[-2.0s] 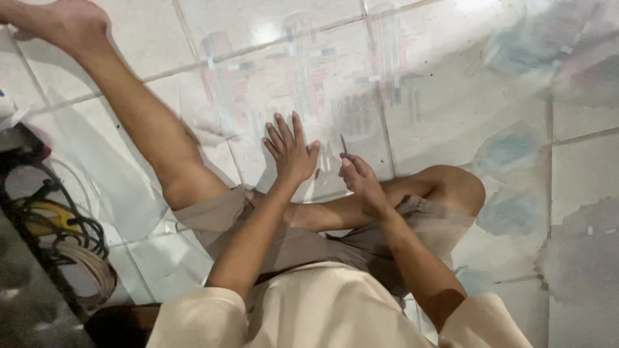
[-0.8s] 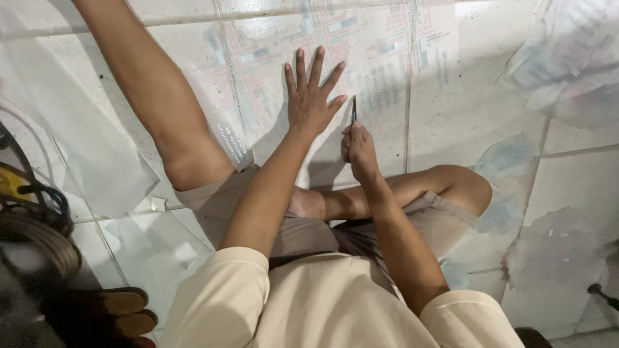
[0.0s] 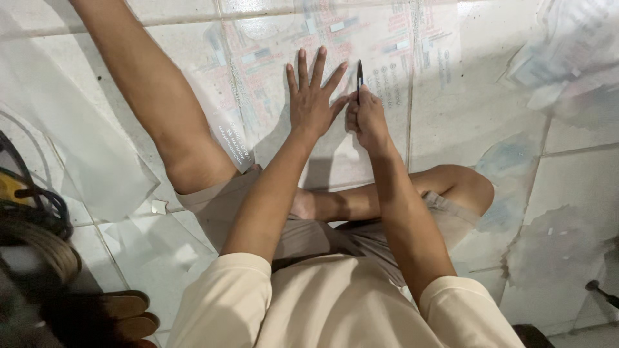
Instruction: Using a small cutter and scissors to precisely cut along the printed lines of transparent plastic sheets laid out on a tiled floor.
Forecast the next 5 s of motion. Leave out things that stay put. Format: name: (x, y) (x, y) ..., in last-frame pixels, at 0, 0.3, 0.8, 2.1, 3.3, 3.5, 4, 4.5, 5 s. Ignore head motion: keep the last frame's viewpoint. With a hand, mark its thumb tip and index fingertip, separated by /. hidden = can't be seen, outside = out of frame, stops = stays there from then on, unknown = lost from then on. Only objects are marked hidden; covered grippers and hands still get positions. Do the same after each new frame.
blue-handled thread snips: (360, 79) (366, 61) (379, 37) (300, 129) (297, 108) (292, 104) (281, 94) (285, 51) (283, 40)
transparent sheet with printed cross: (253, 72) (253, 72) (253, 72) (245, 64) (240, 62) (240, 62) (240, 62) (240, 62) (241, 70)
left hand: (351, 95)/(345, 61) (346, 96)/(346, 62) (347, 95)/(345, 61) (286, 105)/(264, 67) (289, 108)/(263, 65) (287, 110)/(262, 65) (287, 106)/(261, 66) (285, 108)/(262, 66) (300, 93)/(275, 50)
right hand: (365, 85)/(354, 100) (371, 64)/(357, 76) (387, 40)/(376, 59) (305, 131)/(297, 148) (302, 112)/(305, 130) (297, 108)/(299, 127) (289, 97)/(285, 116) (294, 56)/(295, 75) (291, 41)/(299, 65)

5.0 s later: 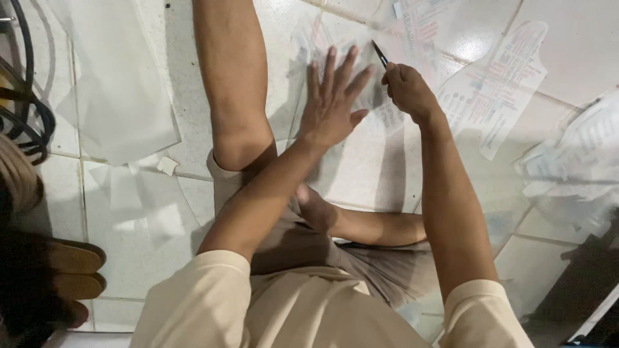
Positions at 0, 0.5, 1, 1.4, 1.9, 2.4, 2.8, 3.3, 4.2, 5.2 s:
blue-handled thread snips: (382, 58) (379, 46) (377, 109) (333, 150) (327, 138) (328, 123) (335, 117) (335, 114) (340, 111) (548, 306)
transparent sheet with printed cross: (334, 68) (344, 74) (355, 69) (370, 77) stops
left hand: (371, 111)/(370, 63) (363, 115)/(376, 79) (330, 78)/(346, 38) (315, 148)/(346, 82) (313, 146)/(342, 73) (312, 143)/(343, 69) (304, 141)/(354, 76) (311, 129)/(349, 66) (302, 100)/(319, 42) (357, 146)/(362, 110)
right hand: (390, 62)/(385, 86) (387, 50)/(388, 73) (385, 118)/(372, 134) (339, 154)/(331, 172) (333, 146)/(326, 163) (334, 129)/(324, 147) (341, 120)/(341, 141) (345, 118)/(346, 135) (339, 119)/(331, 114) (536, 292)/(531, 301)

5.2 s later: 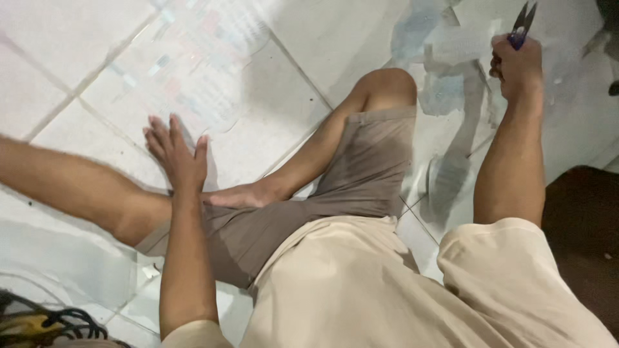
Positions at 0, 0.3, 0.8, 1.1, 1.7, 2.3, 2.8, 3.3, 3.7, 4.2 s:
blue-handled thread snips: (519, 32) (499, 70) (364, 85) (276, 95) (276, 57) (576, 122) (493, 50) (225, 138) (211, 130) (198, 119)
transparent sheet with printed cross: (174, 82) (174, 82) (174, 82) (174, 82) (228, 82) (545, 88) hidden hidden hidden hidden
left hand: (203, 134)/(171, 113) (201, 134)/(171, 111) (214, 121)/(174, 95) (206, 130)/(168, 106) (214, 135)/(170, 112) (253, 130)/(224, 103) (216, 153)/(195, 126) (190, 126)/(159, 108) stops
right hand: (497, 35)/(500, 48) (486, 76)/(491, 84) unknown

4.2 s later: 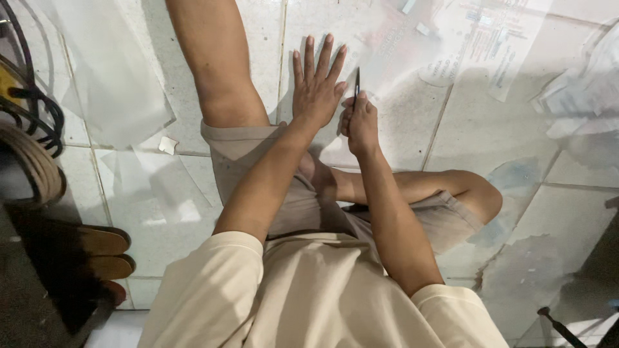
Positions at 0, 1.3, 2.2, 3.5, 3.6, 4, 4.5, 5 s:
blue-handled thread snips: (357, 89) (373, 17) (556, 321) (580, 307) (551, 315) (525, 318) (443, 164) (390, 128)
transparent sheet with printed cross: (406, 34) (406, 34) (406, 34) (535, 263) (552, 282) (528, 272) hidden hidden
left hand: (345, 82)/(345, 47) (347, 83)/(333, 42) (383, 86)/(396, 49) (474, 148)/(493, 115) (460, 129)/(476, 91) (418, 132)/(428, 96) (359, 131)/(362, 95) (380, 95)/(384, 61)
right hand: (366, 90)/(349, 104) (362, 17)/(368, 34) (536, 305)/(537, 313) (557, 279)/(563, 299) (549, 291)/(551, 305) (532, 308)/(522, 314) (453, 166)/(433, 160) (394, 125)/(378, 134)

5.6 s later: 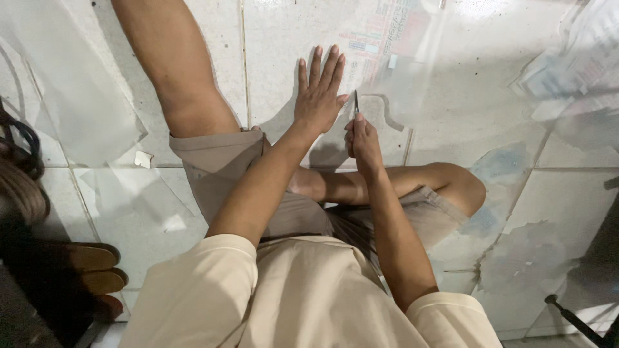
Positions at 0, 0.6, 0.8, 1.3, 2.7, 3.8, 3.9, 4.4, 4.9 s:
blue-handled thread snips: (357, 108) (359, 87) (363, 80) (361, 62) (489, 172) (457, 314) (445, 313) (466, 187) (358, 141)
transparent sheet with printed cross: (389, 48) (389, 48) (389, 48) (389, 48) (389, 48) (389, 48) (389, 48) (361, 29) (376, 50)
small plastic cutout with text: hidden hidden hidden hidden (467, 189) (440, 291) (432, 289) hidden hidden
left hand: (348, 95)/(342, 56) (347, 94)/(345, 56) (346, 95)/(352, 59) (346, 95)/(351, 60) (353, 81)/(346, 54) (387, 119)/(397, 83) (380, 124)/(390, 88) (346, 91)/(346, 54) (338, 122)/(338, 89)
right hand: (361, 113)/(349, 129) (365, 87)/(352, 104) (368, 79)/(361, 101) (368, 62)/(380, 82) (474, 162)/(466, 168) (447, 303)/(448, 304) (437, 304)/(437, 305) (460, 198)/(461, 183) (366, 138)/(346, 148)

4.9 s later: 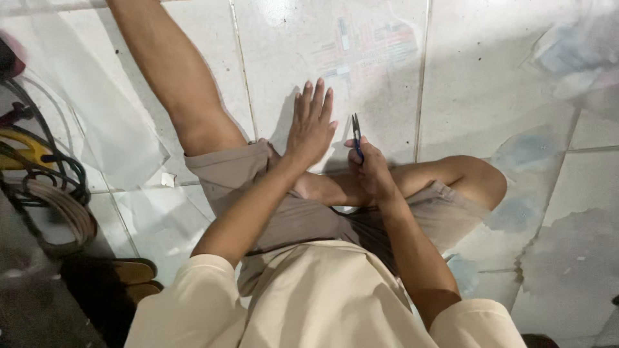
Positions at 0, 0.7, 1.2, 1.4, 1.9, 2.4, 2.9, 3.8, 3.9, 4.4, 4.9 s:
blue-handled thread snips: (357, 137) (350, 113) (348, 114) (346, 105) (355, 88) (312, 82) (338, 77) (536, 150) (586, 150) (552, 107) (442, 37)
transparent sheet with printed cross: (363, 56) (363, 56) (363, 56) (363, 56) (363, 56) (363, 56) (363, 56) (363, 56) (363, 56) (363, 56) (378, 40)
small translucent plastic cutout: hidden hidden hidden hidden hidden hidden (342, 96) (508, 154) (555, 157) hidden hidden
left hand: (336, 122)/(332, 89) (341, 128)/(339, 95) (338, 129)/(338, 98) (339, 131)/(338, 99) (340, 132)/(339, 99) (338, 130)/(338, 99) (316, 108)/(297, 86) (399, 95)/(392, 69) (367, 55)/(356, 26) (358, 65)/(342, 19) (359, 64)/(337, 14)
right hand: (364, 134)/(346, 146) (357, 118)/(342, 130) (354, 120)/(340, 132) (353, 111)/(339, 125) (362, 86)/(369, 105) (319, 75)/(330, 87) (333, 86)/(337, 78) (515, 151)/(521, 146) (564, 156)/(570, 152) (546, 112)/(539, 113) (443, 40)/(442, 48)

